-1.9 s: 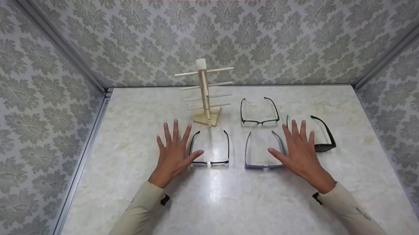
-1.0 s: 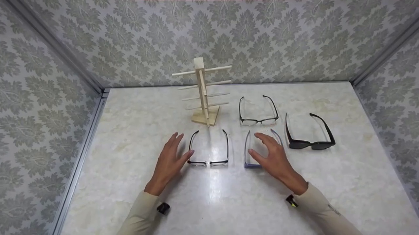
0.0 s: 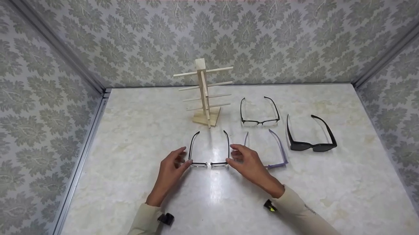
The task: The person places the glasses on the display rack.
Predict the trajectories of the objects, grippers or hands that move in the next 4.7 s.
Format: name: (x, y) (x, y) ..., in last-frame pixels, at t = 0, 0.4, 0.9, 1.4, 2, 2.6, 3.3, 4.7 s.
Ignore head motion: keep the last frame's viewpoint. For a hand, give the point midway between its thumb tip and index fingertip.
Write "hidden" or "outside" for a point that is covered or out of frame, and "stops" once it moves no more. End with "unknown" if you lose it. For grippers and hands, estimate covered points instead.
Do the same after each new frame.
black half-rim eyeglasses: (209, 163) (209, 163) (210, 164) (212, 161) (212, 145) (212, 135) (210, 126) (210, 124)
left hand: (186, 153) (188, 154) (191, 158) (191, 155) (191, 139) (191, 129) (189, 120) (189, 118)
right hand: (224, 152) (221, 154) (222, 155) (224, 150) (225, 133) (225, 123) (222, 115) (222, 114)

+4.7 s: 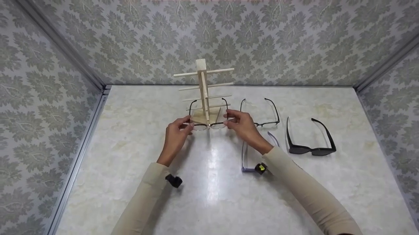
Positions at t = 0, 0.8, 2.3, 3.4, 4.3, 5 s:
left hand: (189, 118) (185, 128) (219, 150) (235, 160) (241, 159) (241, 160)
right hand: (222, 115) (235, 119) (269, 146) (279, 157) (277, 158) (276, 159)

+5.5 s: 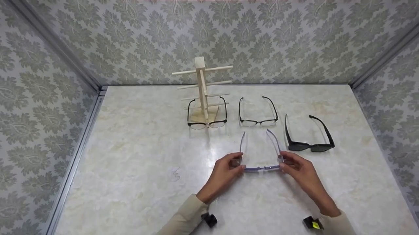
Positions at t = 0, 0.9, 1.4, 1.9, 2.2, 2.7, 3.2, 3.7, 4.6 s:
purple-framed sunglasses: (263, 168) (256, 169) (254, 166) (252, 163) (251, 162) (248, 160) (245, 159) (240, 156) (233, 155)
left hand: (241, 159) (233, 158) (232, 155) (229, 152) (229, 151) (225, 149) (222, 148) (217, 147) (208, 146)
right hand: (276, 157) (271, 157) (270, 156) (268, 154) (268, 152) (264, 150) (262, 148) (256, 145) (250, 143)

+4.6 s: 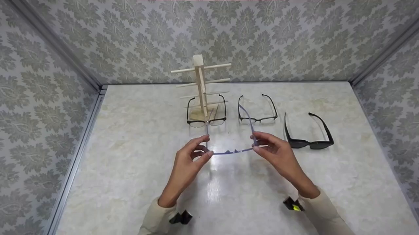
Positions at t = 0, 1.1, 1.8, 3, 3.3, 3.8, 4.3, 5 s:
purple-framed sunglasses: (232, 152) (222, 145) (220, 141) (214, 127) (212, 123) (211, 119) (209, 113) (207, 110)
left hand: (208, 143) (197, 138) (195, 133) (190, 120) (188, 115) (186, 110) (184, 104) (184, 101)
right hand: (249, 140) (238, 132) (236, 127) (230, 112) (228, 110) (226, 105) (224, 100) (223, 97)

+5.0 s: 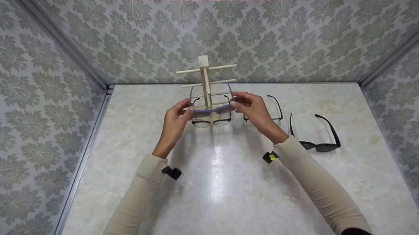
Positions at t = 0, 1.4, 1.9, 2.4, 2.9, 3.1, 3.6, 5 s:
left hand: (189, 102) (186, 103) (182, 110) (186, 119) (195, 124) (200, 126) (212, 129) (241, 135)
right hand: (227, 98) (226, 101) (244, 104) (260, 110) (274, 117) (281, 119) (297, 123) (335, 134)

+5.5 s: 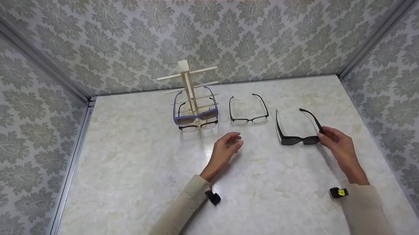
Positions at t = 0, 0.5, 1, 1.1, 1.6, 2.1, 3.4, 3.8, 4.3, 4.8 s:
black sunglasses: (302, 140) (302, 140) (302, 141) (302, 141) (302, 141) (302, 140) (297, 140) (294, 139) (289, 138) (278, 139)
left hand: (238, 137) (249, 136) (257, 137) (258, 137) (265, 137) (274, 134) (275, 130) (271, 127) (265, 125) (258, 124)
right hand: (317, 130) (316, 131) (316, 132) (316, 132) (315, 132) (315, 132) (316, 133) (313, 132) (308, 131) (301, 130)

